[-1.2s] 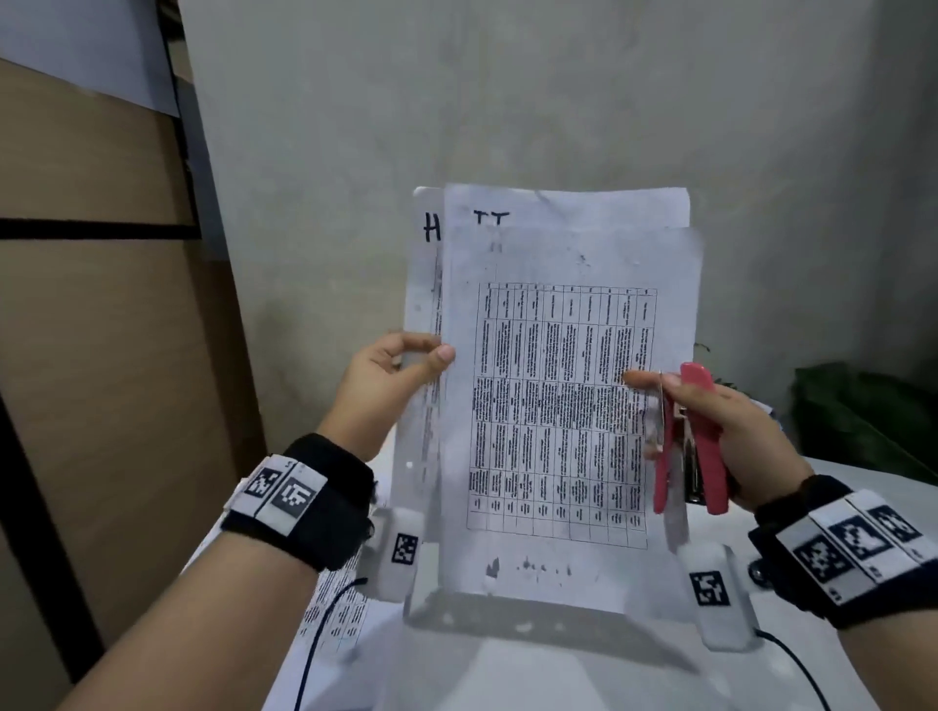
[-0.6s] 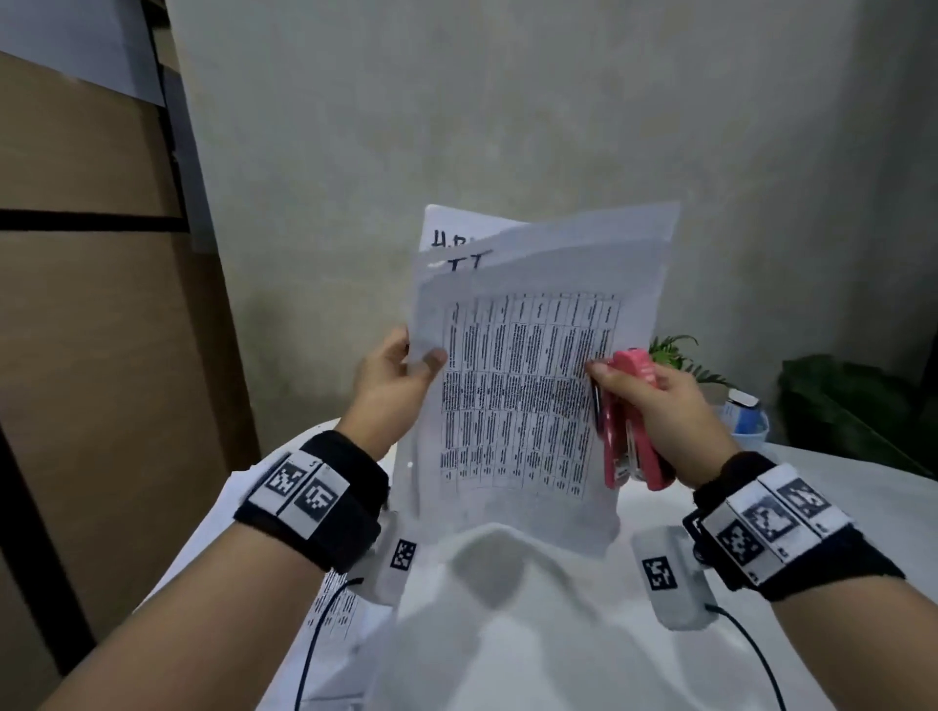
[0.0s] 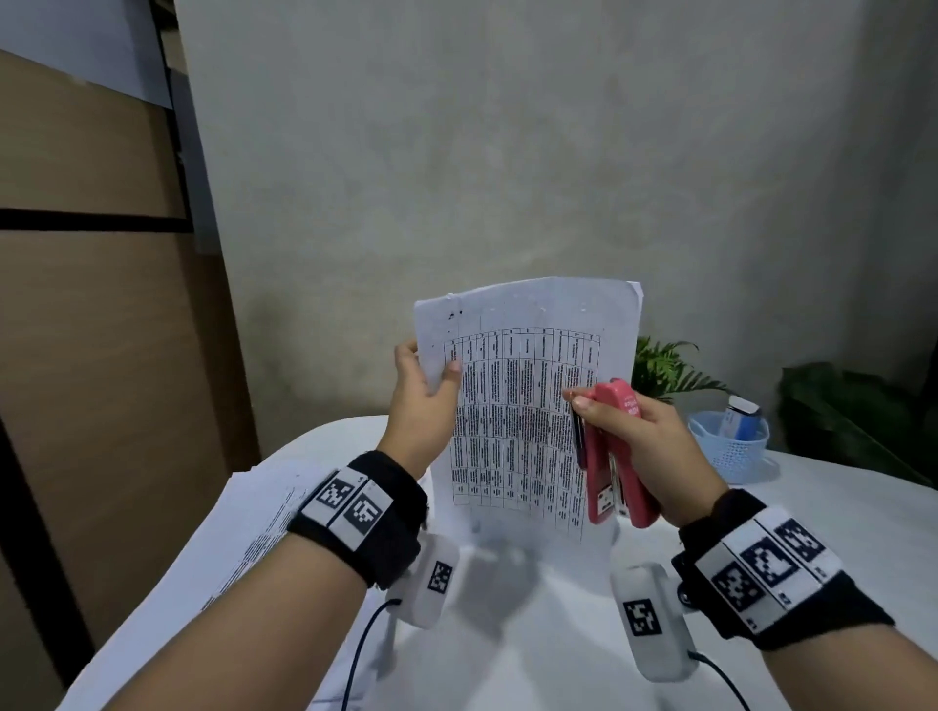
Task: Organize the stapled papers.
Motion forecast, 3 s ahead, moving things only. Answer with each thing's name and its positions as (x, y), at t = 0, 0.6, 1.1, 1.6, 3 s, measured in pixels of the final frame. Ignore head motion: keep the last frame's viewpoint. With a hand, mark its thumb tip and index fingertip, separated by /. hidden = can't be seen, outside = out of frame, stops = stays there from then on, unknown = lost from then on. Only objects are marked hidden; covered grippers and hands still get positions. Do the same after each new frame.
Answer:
bundle of printed paper sheets: (522, 422) (533, 414) (522, 429) (508, 431) (304, 560)
red stapler: (616, 453) (700, 249) (523, 252) (572, 248) (545, 546)
left hand: (452, 356)/(434, 341) (461, 343)/(472, 340) (464, 353)/(478, 353) (429, 370)/(441, 349) (350, 630)/(354, 564)
right hand: (571, 401)/(563, 399) (707, 183)/(692, 206) (519, 183)/(524, 230) (563, 172)/(565, 217) (553, 557)/(587, 561)

